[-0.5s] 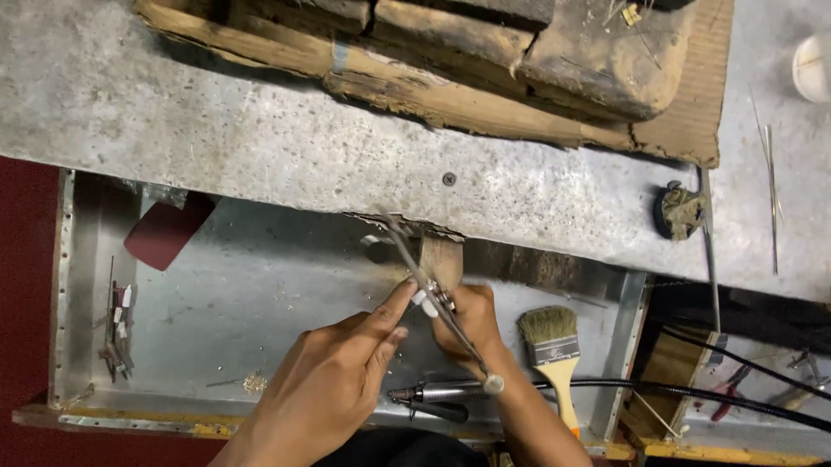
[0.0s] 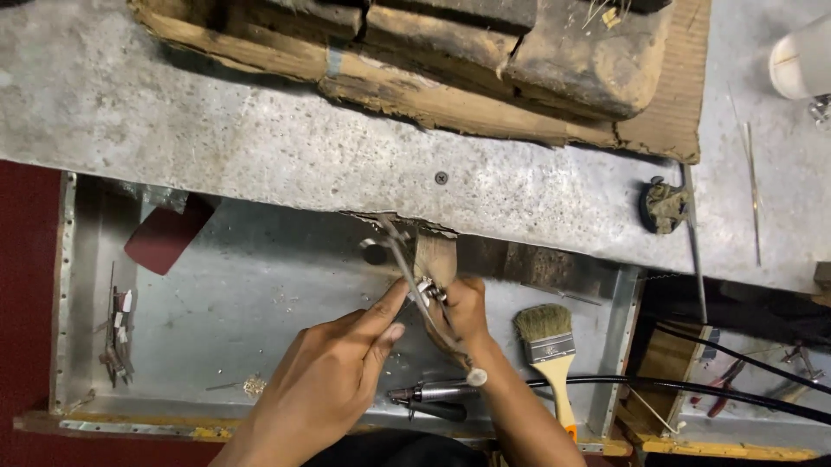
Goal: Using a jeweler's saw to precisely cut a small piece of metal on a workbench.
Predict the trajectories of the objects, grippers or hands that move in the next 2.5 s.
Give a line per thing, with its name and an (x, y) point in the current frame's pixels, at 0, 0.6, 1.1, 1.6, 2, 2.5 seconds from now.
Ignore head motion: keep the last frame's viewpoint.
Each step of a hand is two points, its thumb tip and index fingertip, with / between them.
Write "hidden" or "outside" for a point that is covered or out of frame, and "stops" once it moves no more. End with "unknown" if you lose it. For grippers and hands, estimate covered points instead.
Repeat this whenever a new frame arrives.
jeweler's saw: (425, 309) (439, 324) (445, 312) (452, 311) stops
small metal strip: (413, 292) (400, 321) (403, 298) (408, 298) (416, 296) (420, 289)
right hand: (432, 290)/(451, 312) (436, 314)/(453, 338) (434, 307)/(446, 331) (437, 310)/(433, 315) (439, 309)/(433, 316) (446, 307)/(441, 320)

